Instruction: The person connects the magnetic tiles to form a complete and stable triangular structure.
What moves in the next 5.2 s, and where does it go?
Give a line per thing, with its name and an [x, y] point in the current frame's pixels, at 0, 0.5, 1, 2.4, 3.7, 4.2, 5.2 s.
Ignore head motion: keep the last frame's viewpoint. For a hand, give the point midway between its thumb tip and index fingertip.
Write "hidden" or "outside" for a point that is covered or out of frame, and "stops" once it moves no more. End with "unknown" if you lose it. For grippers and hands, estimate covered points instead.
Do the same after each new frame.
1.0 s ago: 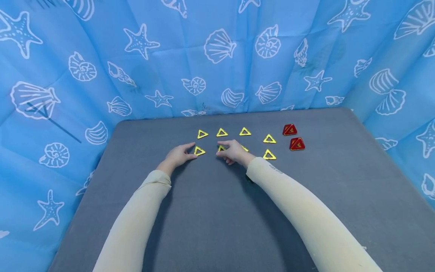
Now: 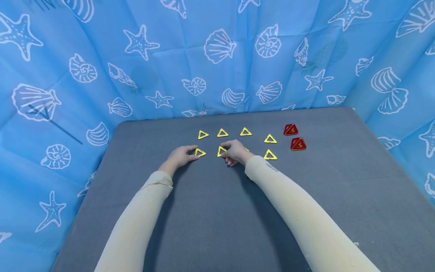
yellow and red triangular magnetic tile: [200, 153] [200, 155] [201, 157] [212, 168] [221, 178] stops
yellow and red triangular magnetic tile: [222, 152] [222, 151] [220, 150] [222, 159] [232, 168] [232, 170] [227, 172]
left hand: [202, 151] [202, 153] [203, 156] [216, 167] [225, 178] stops
right hand: [224, 150] [227, 153] [226, 153] [228, 163] [239, 173] [240, 175] [235, 179]

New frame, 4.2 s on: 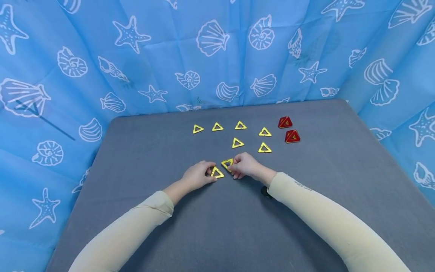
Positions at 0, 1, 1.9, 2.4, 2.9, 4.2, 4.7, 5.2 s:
yellow and red triangular magnetic tile: [227, 164] [222, 166] [219, 161] stops
right hand: [235, 169] [230, 172] [226, 166] [224, 163] [228, 165] [240, 146] [241, 140] [240, 141]

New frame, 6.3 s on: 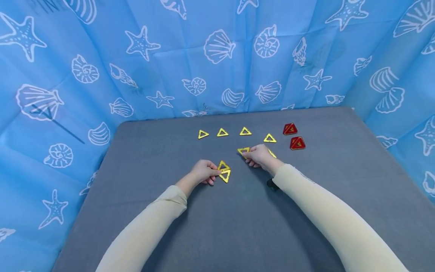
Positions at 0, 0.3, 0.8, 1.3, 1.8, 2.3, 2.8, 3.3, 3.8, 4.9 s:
yellow and red triangular magnetic tile: [244, 152] [243, 158] [240, 164] [237, 168] [235, 167] [234, 167] [232, 166] stops
right hand: [247, 156] [245, 162] [242, 170] [240, 174] [238, 175] [238, 174] [236, 167] stops

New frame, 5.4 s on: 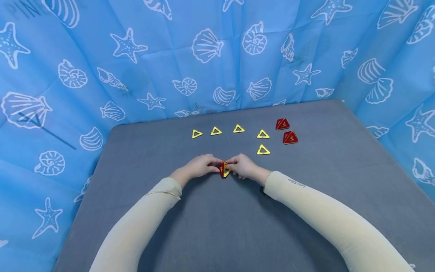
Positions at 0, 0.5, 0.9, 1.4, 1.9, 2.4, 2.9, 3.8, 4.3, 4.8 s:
right hand: [228, 166] [230, 168] [233, 170] [233, 169] [240, 164] [261, 151] [266, 148] stops

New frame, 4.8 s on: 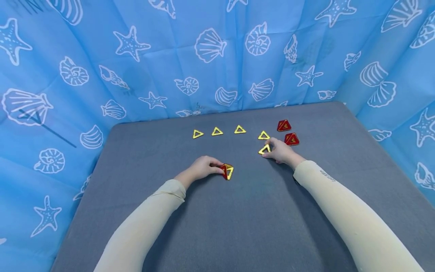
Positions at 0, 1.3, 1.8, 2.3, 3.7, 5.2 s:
yellow and red triangular magnetic tile: [265, 150] [257, 158] [254, 162] [247, 165] [237, 170] [235, 169]
right hand: [268, 150] [262, 157] [257, 161] [251, 164] [242, 168] [238, 170]

